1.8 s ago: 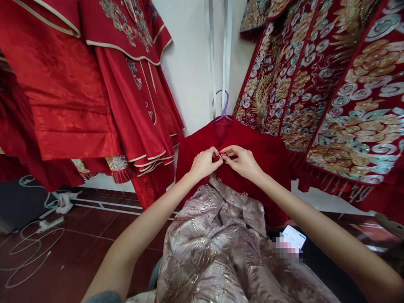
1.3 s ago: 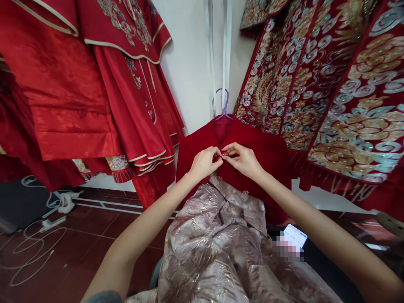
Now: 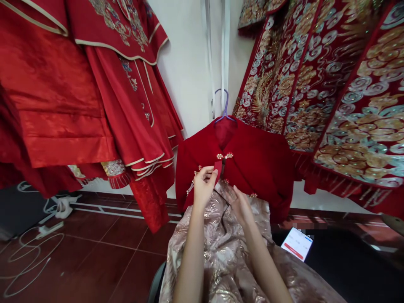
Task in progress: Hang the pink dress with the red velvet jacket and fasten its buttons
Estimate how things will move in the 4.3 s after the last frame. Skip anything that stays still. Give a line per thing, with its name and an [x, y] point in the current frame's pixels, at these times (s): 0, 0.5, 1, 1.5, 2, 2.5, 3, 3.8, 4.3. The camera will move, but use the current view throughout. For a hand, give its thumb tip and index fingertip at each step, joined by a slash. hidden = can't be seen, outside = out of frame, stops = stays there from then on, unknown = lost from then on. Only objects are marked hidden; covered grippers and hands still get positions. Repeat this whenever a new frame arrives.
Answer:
left hand: [217, 170]/[216, 168] [218, 172]/[225, 181] [222, 183]/[220, 183] [220, 183]/[220, 183] [201, 175]/[199, 171] [207, 180]/[200, 171] [205, 177]/[198, 171] [203, 170]/[201, 166] [203, 167]/[201, 166]
right hand: [234, 187]/[233, 189] [231, 183]/[229, 189] [232, 186]/[234, 189] [226, 190]/[227, 185] [236, 187]/[236, 182] [201, 180]/[200, 176] [204, 171]/[204, 169] [206, 166]/[204, 165] [218, 194]/[213, 185]

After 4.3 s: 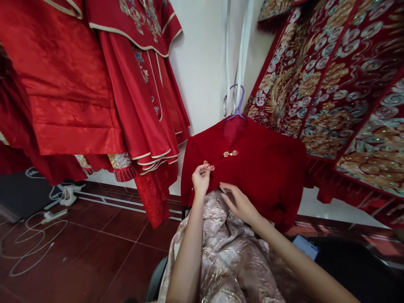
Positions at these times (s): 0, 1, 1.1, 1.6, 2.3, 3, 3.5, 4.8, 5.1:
left hand: [211, 167]/[209, 166] [212, 170]/[210, 168] [212, 170]/[211, 169] [212, 169]/[211, 166] [205, 178]/[206, 177] [205, 188]/[207, 187] [209, 195]/[210, 192] [208, 192]/[208, 190] [207, 191]/[208, 190]
right hand: [226, 196]/[221, 187] [245, 211]/[252, 222] [226, 194]/[225, 199] [217, 176]/[215, 167] [232, 189]/[229, 184] [235, 196]/[239, 188] [240, 194]/[241, 194] [212, 187]/[215, 188] [211, 186]/[215, 187]

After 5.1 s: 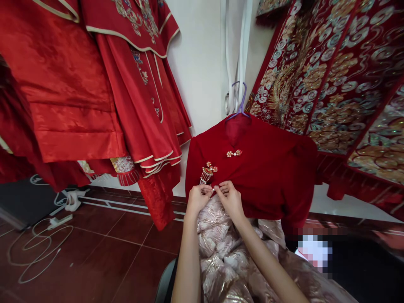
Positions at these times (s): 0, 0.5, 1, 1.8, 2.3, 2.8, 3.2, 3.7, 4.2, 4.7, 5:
left hand: [213, 192]/[214, 190] [197, 181]/[198, 179] [216, 192]/[214, 190] [215, 193]/[215, 192] [217, 193]/[216, 191] [212, 171]/[213, 169] [213, 169]/[214, 168] [213, 167]/[215, 167] [217, 167]/[217, 166] [216, 165]/[219, 166] [233, 159]/[231, 158]
right hand: [217, 186]/[220, 187] [228, 197]/[231, 193] [220, 201]/[222, 191] [220, 201]/[222, 194] [222, 202]/[224, 193] [227, 198]/[229, 192] [231, 196]/[232, 191] stops

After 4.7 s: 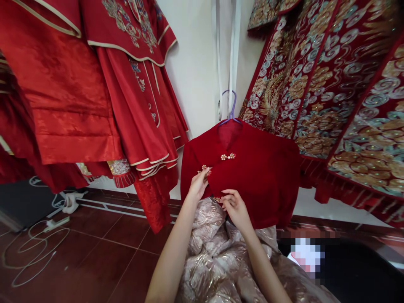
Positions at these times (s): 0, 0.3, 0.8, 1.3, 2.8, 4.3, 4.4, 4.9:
red velvet jacket: [241, 173] [242, 173] [247, 174] [252, 174] [235, 171] [246, 146] [243, 149] [186, 192]
pink brocade dress: [221, 257] [221, 257] [221, 257] [221, 257] [221, 257] [227, 229] stops
left hand: [208, 168]/[211, 169] [224, 163]/[223, 162] [231, 158]/[229, 156] [231, 160]/[231, 157] [225, 152]/[225, 151] [198, 151]/[190, 144] [197, 151]/[189, 146] unknown
right hand: [222, 199]/[224, 193] [224, 198]/[226, 193] [227, 197]/[229, 192] [229, 196]/[231, 191] [229, 146]/[234, 131] [272, 143]/[282, 150] [274, 144]/[281, 151] [278, 136]/[278, 137]

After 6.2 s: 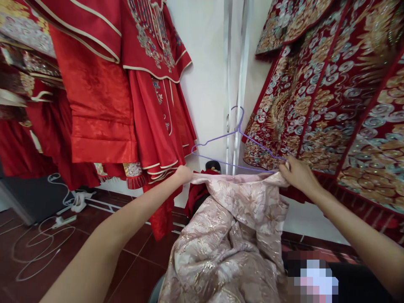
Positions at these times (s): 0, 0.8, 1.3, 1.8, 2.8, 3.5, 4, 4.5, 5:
pink brocade dress: [230, 240] [231, 246] [232, 253] [230, 271] [229, 262] [232, 257] [228, 247] [227, 242] [227, 242]
left hand: [194, 175]/[192, 177] [222, 175]/[219, 173] [219, 177]/[216, 175] [217, 179]/[214, 175] [221, 182]/[217, 181] [223, 177]/[219, 179] [187, 157]/[186, 159] stops
right hand: [282, 165]/[284, 167] [307, 188]/[309, 177] [336, 167]/[340, 165] [331, 139]/[335, 142] [250, 173]/[249, 175] [281, 144]/[282, 153] [279, 147]/[279, 157] unknown

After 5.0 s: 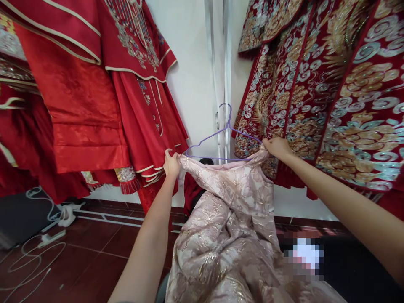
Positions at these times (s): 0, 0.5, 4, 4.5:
red velvet jacket: [191, 190] [191, 190] [200, 175] [242, 156]
left hand: [180, 155]/[180, 157] [187, 145]/[187, 146] [200, 163]/[200, 161] [195, 160]/[193, 160]

